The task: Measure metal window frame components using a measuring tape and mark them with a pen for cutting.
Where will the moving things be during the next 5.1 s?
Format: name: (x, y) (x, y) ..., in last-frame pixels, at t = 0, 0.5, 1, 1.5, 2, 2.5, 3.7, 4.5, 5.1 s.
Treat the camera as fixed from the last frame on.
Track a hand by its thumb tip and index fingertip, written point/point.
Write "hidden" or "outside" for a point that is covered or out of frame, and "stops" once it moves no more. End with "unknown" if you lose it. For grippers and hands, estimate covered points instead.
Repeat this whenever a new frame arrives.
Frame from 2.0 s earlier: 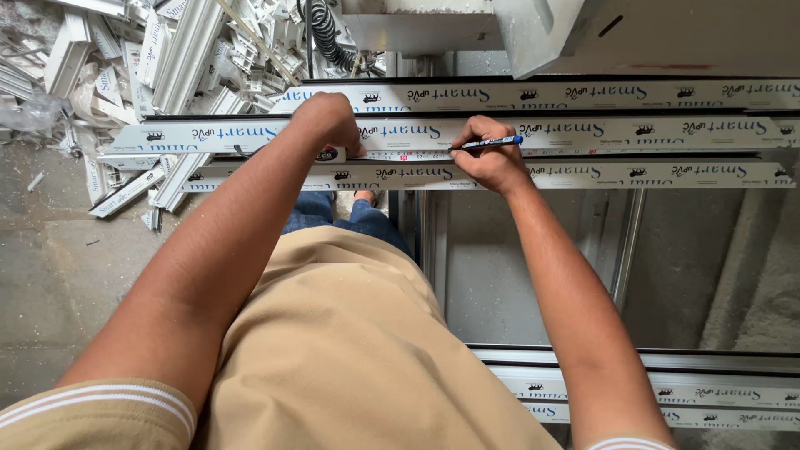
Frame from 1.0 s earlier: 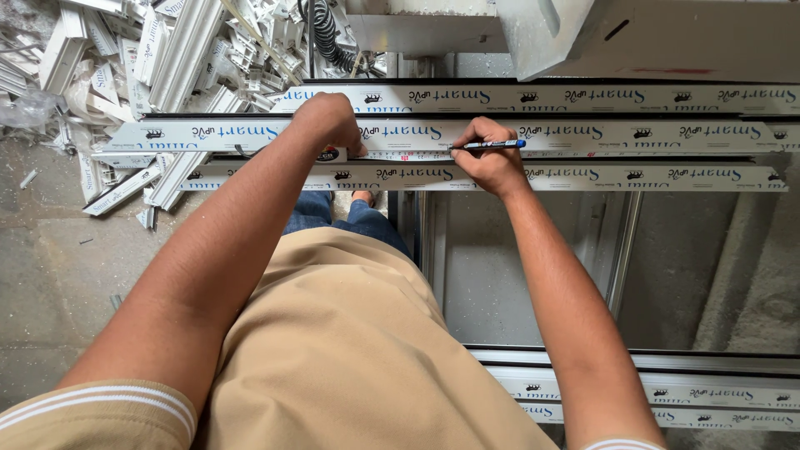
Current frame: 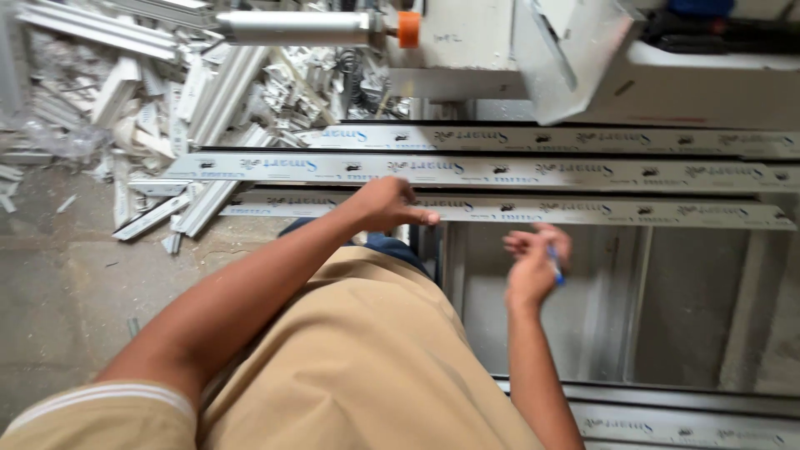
white tape measure: (390, 215) (366, 201) (540, 194) (544, 178) (541, 182) (493, 217) outside outside outside
blue ballpoint pen: (554, 264) (387, 205) (546, 217) (528, 203) (527, 207) (484, 246) outside (552, 260) (730, 58)
left hand: (435, 228)/(405, 199) (342, 196)/(342, 199) (150, 189)/(141, 182) (153, 189)/(151, 186) (153, 194)/(149, 190) (296, 200)/(302, 178) (366, 190)/(380, 153) (388, 193)/(396, 155) (455, 216)/(457, 184)
right hand: (542, 231)/(537, 227) (356, 212)/(374, 187) (530, 190)/(549, 183) (527, 176)/(536, 166) (526, 180)/(534, 169) (453, 236)/(489, 205) outside (570, 236)/(578, 239) outside

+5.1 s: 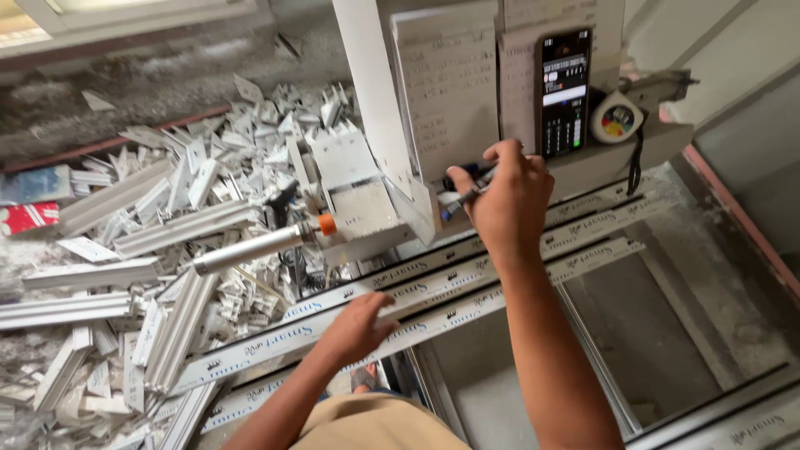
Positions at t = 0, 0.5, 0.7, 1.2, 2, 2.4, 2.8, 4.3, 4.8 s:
blue ballpoint pen: (468, 196) (452, 229) (417, 321) (490, 278) (464, 290) (439, 292) (424, 312) (473, 167) (473, 167)
blue pen cap: (460, 174) (455, 186) (411, 282) (404, 290) (403, 302) (399, 304) (403, 320) (441, 176) (441, 176)
long white window frame profile: (425, 289) (425, 289) (425, 289) (425, 289) (425, 289) (425, 289) (425, 289) (424, 281) (438, 305)
long white window frame profile: (444, 315) (444, 315) (444, 315) (444, 315) (444, 315) (444, 315) (444, 315) (440, 311) (439, 343)
left hand: (396, 325)/(390, 302) (387, 293)/(393, 286) (401, 287)/(418, 285) (411, 297)/(423, 285) (406, 311)/(416, 298) (404, 311)/(405, 300) (429, 324)/(416, 334) (303, 336)/(294, 303) (314, 378)/(312, 337)
right hand: (451, 163)/(487, 151) (425, 201)/(466, 189) (393, 312)/(413, 290) (447, 274)/(447, 277) (418, 301)/(423, 293) (465, 273)/(459, 253) (437, 282)/(431, 292) (462, 313)/(465, 294) (473, 345)/(467, 327)

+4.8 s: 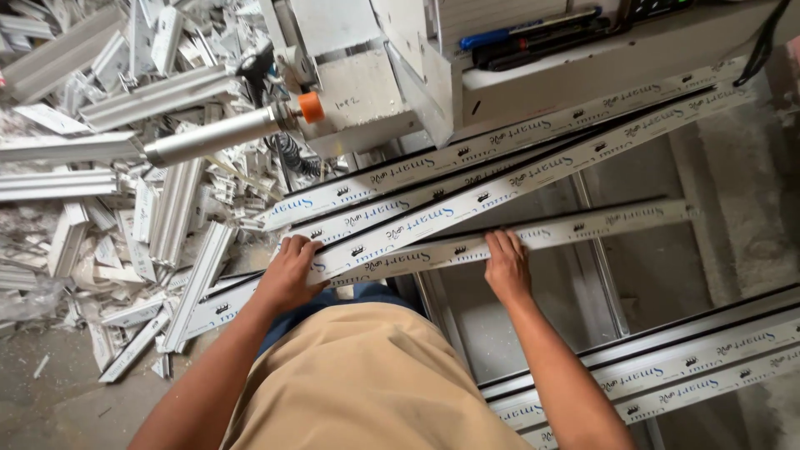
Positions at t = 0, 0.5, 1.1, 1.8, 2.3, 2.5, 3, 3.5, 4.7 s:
long white window frame profile: (456, 209) (453, 245) (479, 228) (484, 229) (477, 231) (479, 229) (483, 230) (476, 226) (479, 218)
long white window frame profile: (456, 251) (472, 269) (468, 264) (481, 262) (476, 253) (477, 251) (481, 254) (483, 257) (473, 251)
left hand: (324, 285)/(319, 244) (326, 302)/(329, 259) (373, 277)/(353, 233) (345, 300)/(327, 246) (320, 311)/(327, 246) (324, 313)/(329, 245) (359, 267)/(332, 243) (357, 244)/(351, 251) (346, 232)/(334, 263)
right hand: (494, 255)/(489, 236) (507, 278)/(512, 252) (515, 268)/(519, 242) (528, 263)/(526, 232) (523, 246)/(500, 209) (528, 257)/(502, 213) (510, 257)/(501, 225) (513, 262)/(505, 243) (481, 276)/(482, 222)

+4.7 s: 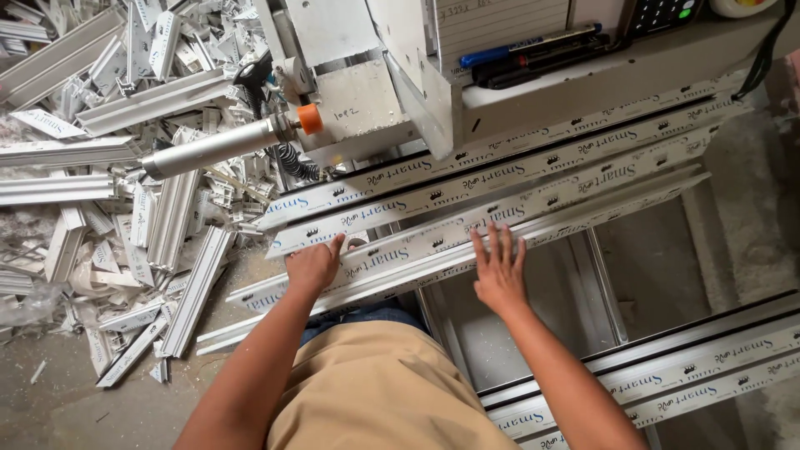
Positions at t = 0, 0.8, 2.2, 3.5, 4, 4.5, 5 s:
black marker: (540, 67) (540, 67) (540, 67) (408, 258) (399, 279) (406, 286) (340, 274)
black marker cap: hidden hidden hidden (379, 289) (354, 303) (244, 281) (267, 279)
long white window frame profile: (469, 256) (477, 257) (482, 244) (493, 240) stops
left hand: (341, 239)/(330, 270) (231, 297)/(197, 320) (247, 271)/(249, 288) (382, 289)/(399, 289) (357, 303)/(354, 325) (257, 276)/(245, 283) (281, 278)/(274, 285)
right hand: (478, 282)/(478, 228) (487, 260)/(467, 229) (536, 50)/(604, 20) (389, 277)/(395, 252) (366, 262)/(345, 261) (372, 282)/(371, 277) (302, 275)/(305, 267)

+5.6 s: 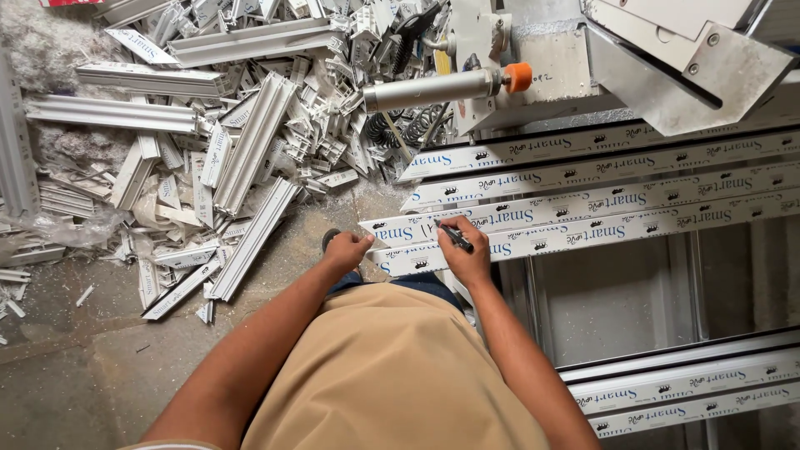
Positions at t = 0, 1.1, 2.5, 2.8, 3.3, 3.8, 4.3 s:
black marker: (455, 236) (460, 266) (554, 203) (558, 212) (560, 228) (575, 215) (558, 188)
long white window frame profile: (594, 199) (594, 199) (600, 196) (610, 201) (614, 217) (616, 205) (620, 202)
long white window frame profile: (600, 230) (600, 230) (600, 226) (606, 229) (608, 249) (612, 237) (618, 234)
long white window frame profile: (612, 136) (612, 136) (612, 136) (612, 136) (612, 136) (612, 136) (588, 135)
long white window frame profile: (615, 166) (615, 166) (630, 160) (629, 160) (633, 171) (627, 158) (620, 172)
left hand: (373, 238)/(361, 247) (374, 240)/(365, 248) (414, 208)/(393, 190) (406, 211)/(396, 182) (410, 211)/(414, 192) (403, 175)/(377, 179) (413, 193)/(421, 168)
right hand: (440, 231)/(443, 228) (444, 260)/(447, 256) (548, 207)/(555, 188) (554, 211)/(560, 194) (553, 225)/(567, 207) (571, 207)/(590, 189) (557, 183)/(569, 167)

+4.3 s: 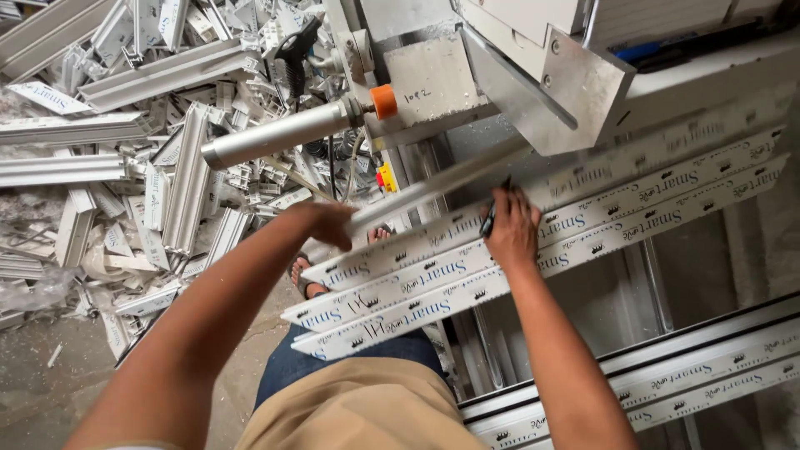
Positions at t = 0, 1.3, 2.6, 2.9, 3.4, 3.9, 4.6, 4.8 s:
black marker: (494, 210) (549, 242) (392, 207) (399, 200) (411, 205) (407, 229) (451, 224) (430, 236)
black marker cap: hidden hidden (263, 272) (219, 314) hidden hidden hidden hidden
long white window frame profile: (550, 225) (536, 214) (518, 203) stops
long white window frame profile: (556, 255) (543, 245) (526, 234) stops
long white window frame profile: (519, 150) (517, 153) (503, 141) stops
long white window frame profile: (550, 190) (514, 174) stops
left hand: (344, 235)/(351, 206) (308, 224)/(301, 240) (275, 272)/(263, 264) (234, 309)/(225, 311) (259, 282)/(263, 287) (310, 257)/(283, 231) (333, 254)/(312, 228) (348, 252)/(331, 224)
right hand: (488, 208)/(497, 190) (546, 231)/(570, 231) (373, 200)/(379, 195) (382, 193)/(385, 190) (393, 198)/(397, 195) (385, 220)/(387, 218) (429, 213)/(432, 211) (411, 229)/(416, 222)

